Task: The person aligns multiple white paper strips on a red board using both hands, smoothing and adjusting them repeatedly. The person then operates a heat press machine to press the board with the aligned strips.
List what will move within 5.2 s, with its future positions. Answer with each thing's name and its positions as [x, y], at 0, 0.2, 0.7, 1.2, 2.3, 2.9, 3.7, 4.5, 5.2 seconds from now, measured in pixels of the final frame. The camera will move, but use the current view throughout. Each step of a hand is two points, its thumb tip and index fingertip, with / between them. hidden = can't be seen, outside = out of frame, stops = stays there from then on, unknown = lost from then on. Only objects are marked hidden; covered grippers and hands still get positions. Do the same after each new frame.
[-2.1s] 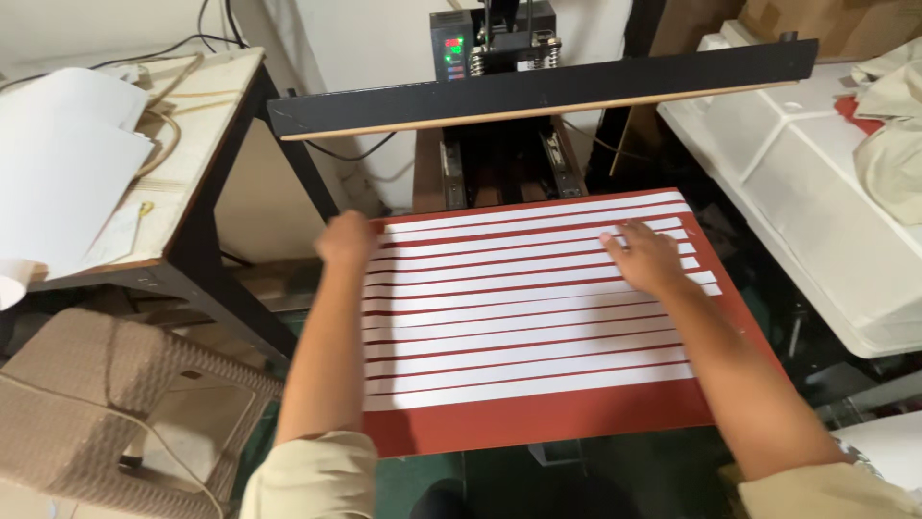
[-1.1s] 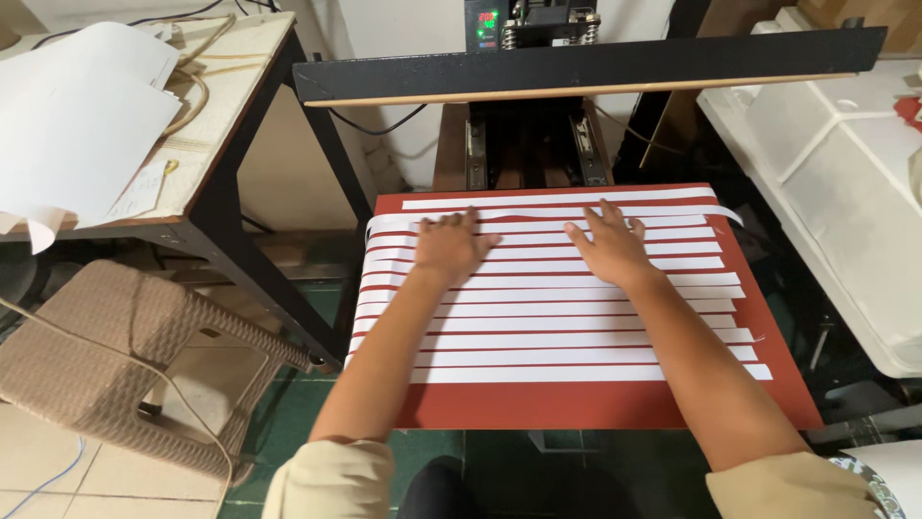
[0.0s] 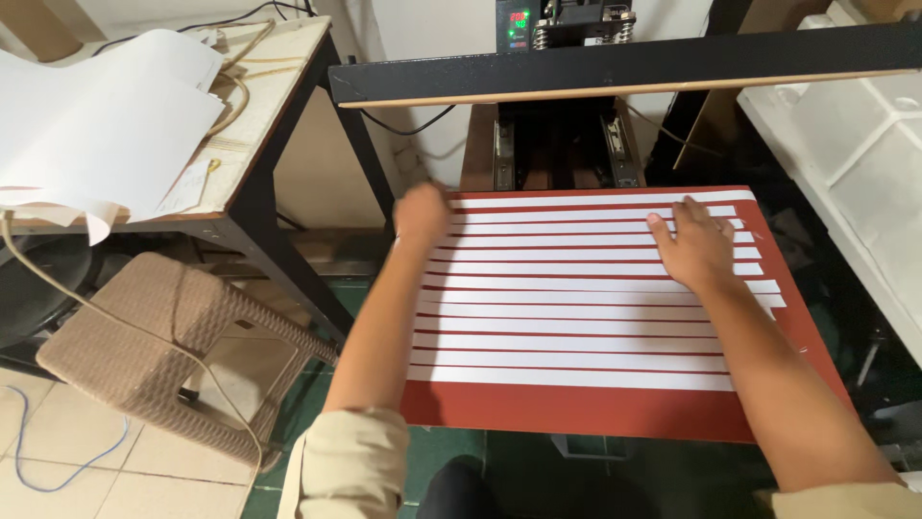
white paper strip: [595, 199] [593, 200] [573, 202] [576, 204] [578, 206] [570, 203] stops
white paper strip: [588, 215] [566, 211] stops
left hand: [445, 206]/[443, 203] [438, 206]/[435, 203] [359, 177]/[349, 177] [518, 220]/[499, 189] [438, 218]/[421, 203] [324, 238]/[337, 220] [363, 262]/[352, 253] [423, 206]/[405, 213] [421, 216]/[400, 227]
right hand: [652, 217]/[676, 203] [679, 213]/[702, 199] [666, 212]/[692, 201] [627, 220]/[652, 200] [634, 209]/[657, 199] [685, 219]/[700, 209] [684, 207]/[697, 200] [692, 205]/[702, 207] [717, 216]/[726, 212]

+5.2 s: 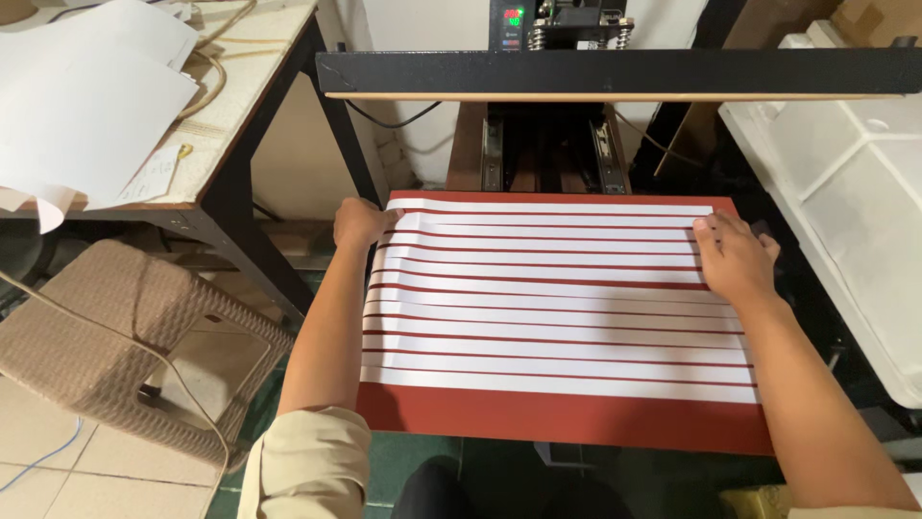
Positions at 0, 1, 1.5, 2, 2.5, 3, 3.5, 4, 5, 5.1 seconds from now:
white paper strip: [552, 208] [549, 139] [549, 139] [549, 139] [549, 139] [549, 139] hidden hidden hidden hidden
red board: [569, 310] [568, 298] [562, 245] [561, 212] [565, 216] [565, 214] [439, 193] stops
black heat press lid with handle: [612, 72] [612, 72] [612, 72] [612, 72] [612, 72] [612, 72] [612, 72] [585, 55] [556, 176] [559, 183]
left hand: [405, 213]/[383, 223] [550, 438]/[558, 422] [546, 366]/[547, 360] [548, 320]/[545, 317] [555, 316]/[551, 316] [554, 336]/[554, 303] [589, 79]/[585, 22] outside [628, 263]/[597, 270] [617, 286]/[587, 295]
right hand: [699, 226]/[707, 221] [576, 437]/[571, 422] [568, 362]/[561, 350] [566, 319]/[558, 305] [563, 313]/[556, 300] [559, 340]/[560, 298] [662, 73]/[667, 35] outside [612, 248]/[609, 246] [606, 266]/[604, 265]

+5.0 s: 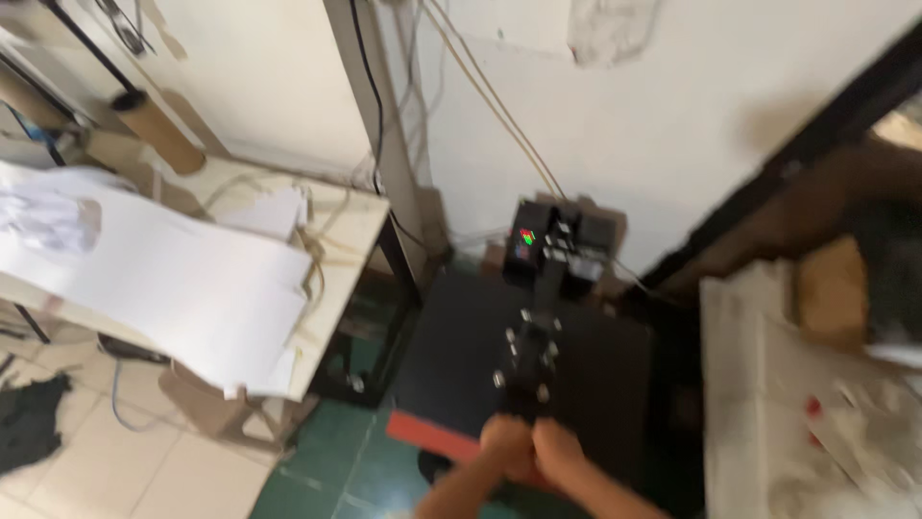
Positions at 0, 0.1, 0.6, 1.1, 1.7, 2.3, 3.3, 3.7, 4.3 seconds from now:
left hand: [540, 465]/[525, 456] [533, 471]/[516, 466] [532, 466]/[523, 465] [532, 456]/[533, 440] outside/[428, 517] outside [338, 510]/[346, 488] outside/[364, 502] outside
right hand: [536, 448]/[537, 441] [534, 450]/[535, 445] [516, 445]/[518, 444] [527, 412]/[529, 416] outside/[571, 514] [516, 514]/[539, 498] outside outside outside

